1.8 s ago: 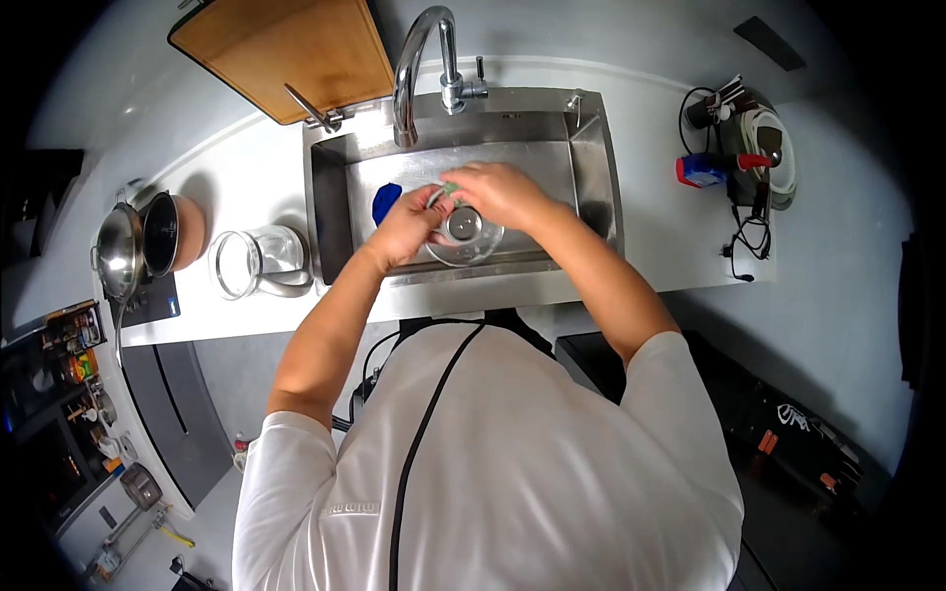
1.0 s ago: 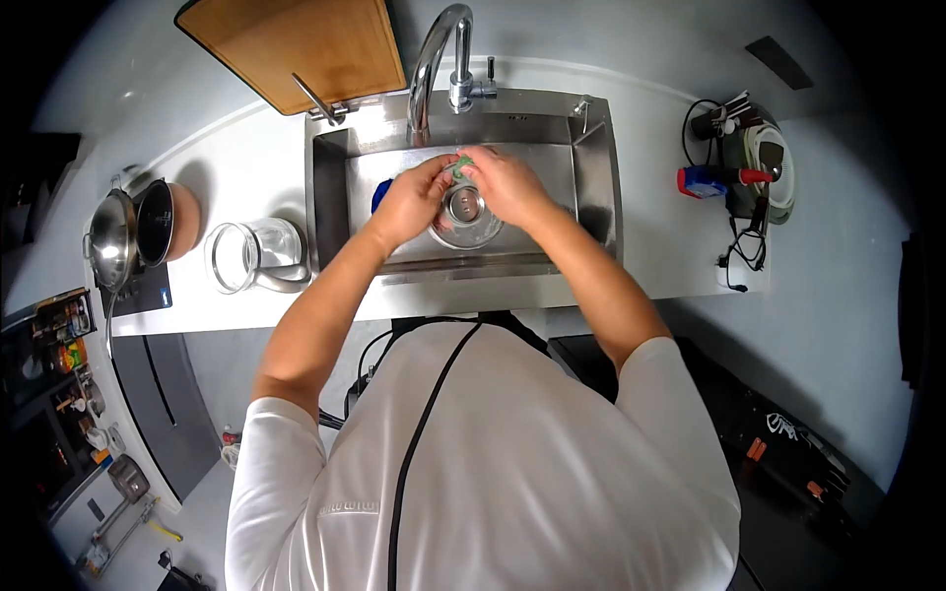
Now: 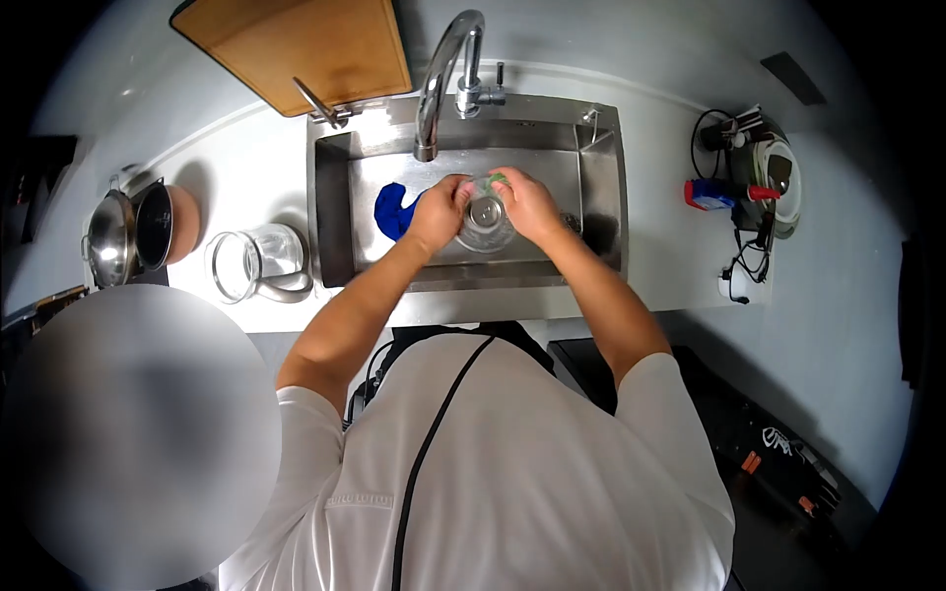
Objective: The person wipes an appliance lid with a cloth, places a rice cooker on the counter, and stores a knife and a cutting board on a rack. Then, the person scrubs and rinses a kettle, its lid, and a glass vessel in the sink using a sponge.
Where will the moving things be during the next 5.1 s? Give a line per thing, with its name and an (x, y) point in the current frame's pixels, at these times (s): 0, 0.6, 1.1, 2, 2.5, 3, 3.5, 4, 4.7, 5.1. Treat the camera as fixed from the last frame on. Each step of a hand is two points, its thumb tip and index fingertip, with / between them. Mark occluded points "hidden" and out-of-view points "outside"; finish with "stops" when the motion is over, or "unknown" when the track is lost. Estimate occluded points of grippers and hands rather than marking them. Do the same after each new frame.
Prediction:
clear round kettle lid: (485, 214) (512, 228) (536, 232) stops
green sponge: (497, 182) (539, 236) (560, 246) (533, 244) (550, 251) (533, 241) (552, 253) (550, 252) (450, 208) (439, 205)
glass kettle with handle: (259, 262) (259, 262) (259, 262) (259, 262) (259, 262) (253, 256) (372, 222) (449, 223) (446, 213) (436, 212)
left hand: (472, 190)/(467, 188) (500, 202)/(494, 208) (468, 228)/(451, 216) (323, 223)/(360, 216) (355, 269)/(353, 274) (269, 268)/(272, 273) (344, 227)/(346, 235) (427, 211)/(425, 216) (427, 198)/(425, 213) (418, 195)/(419, 206)
right hand: (497, 183)/(500, 175) (535, 222)/(532, 221) (554, 229)/(550, 230) (529, 221)/(524, 223) (550, 225)/(545, 224) (532, 219)/(527, 219) (553, 230)/(548, 229) (547, 235)/(549, 231) (448, 217)/(468, 194) (436, 205)/(459, 188)

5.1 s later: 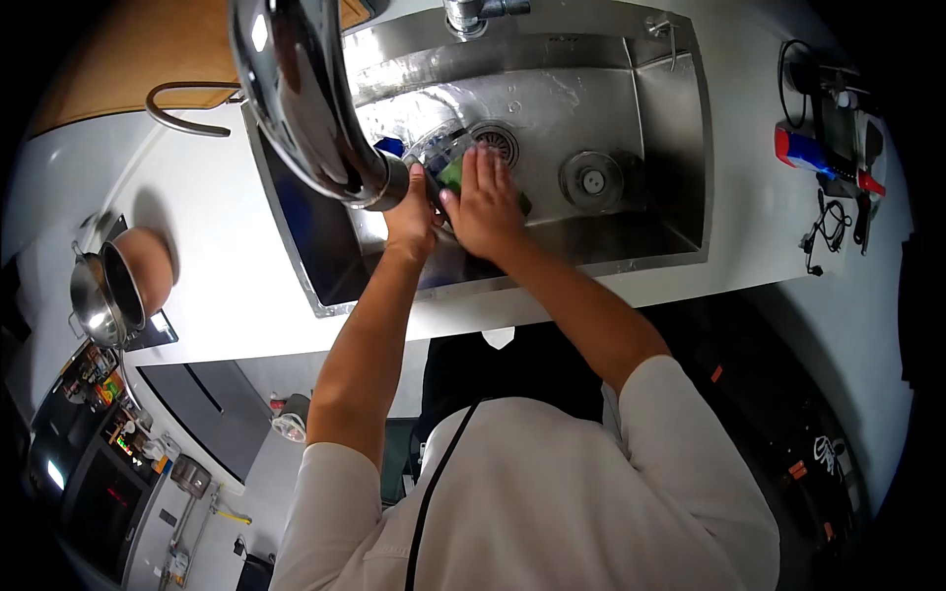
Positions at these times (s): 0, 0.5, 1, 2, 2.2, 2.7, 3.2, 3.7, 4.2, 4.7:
green sponge: (452, 173) (474, 143) (468, 142) (456, 139) (461, 141) (464, 177) (451, 139) (483, 183) (475, 169) (467, 154)
glass kettle with handle: (451, 174) (461, 185) (456, 218) (447, 191) (445, 191) (431, 183) (431, 193) (442, 173) (448, 175) (433, 175)
left hand: (418, 163)/(424, 178) (412, 162)/(422, 179) (403, 158)/(422, 175) (402, 173)/(409, 192) (396, 176)/(401, 195) (387, 179)/(390, 198) (385, 182)/(385, 199) (402, 174)/(408, 200) (409, 172)/(418, 192) (399, 181)/(403, 200)
right hand: (448, 174)/(478, 142) (463, 164)/(480, 139) (437, 194)/(429, 154) (447, 158)/(469, 137) (451, 156)/(469, 149) (458, 171)/(469, 155) (439, 157)/(455, 150) (465, 195)/(513, 171) (474, 161)/(512, 154) (438, 183)/(469, 139)

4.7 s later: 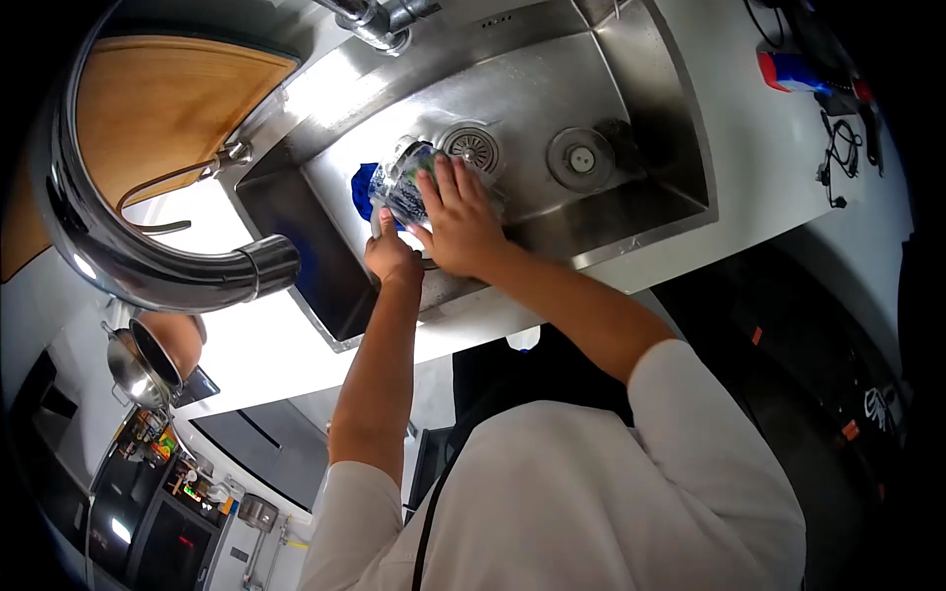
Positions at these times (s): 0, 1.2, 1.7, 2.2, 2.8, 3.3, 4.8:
green sponge: (429, 170) (453, 178) (445, 159) (459, 173) (408, 212) (370, 182) (442, 164)
glass kettle with handle: (418, 192) (421, 196) (430, 202) (424, 204) (439, 183) (439, 221) (434, 216)
left hand: (381, 209)/(392, 224) (381, 214)/(394, 233) (378, 210)/(391, 228) (378, 211)/(390, 230) (386, 206)/(400, 221) (367, 211)/(397, 216) (392, 139)/(391, 170)
right hand: (408, 206)/(426, 155) (439, 207)/(457, 167) (439, 177)/(460, 157) (442, 186)/(462, 162) (433, 257)/(413, 218) (410, 228)/(397, 197) (443, 187)/(445, 165)

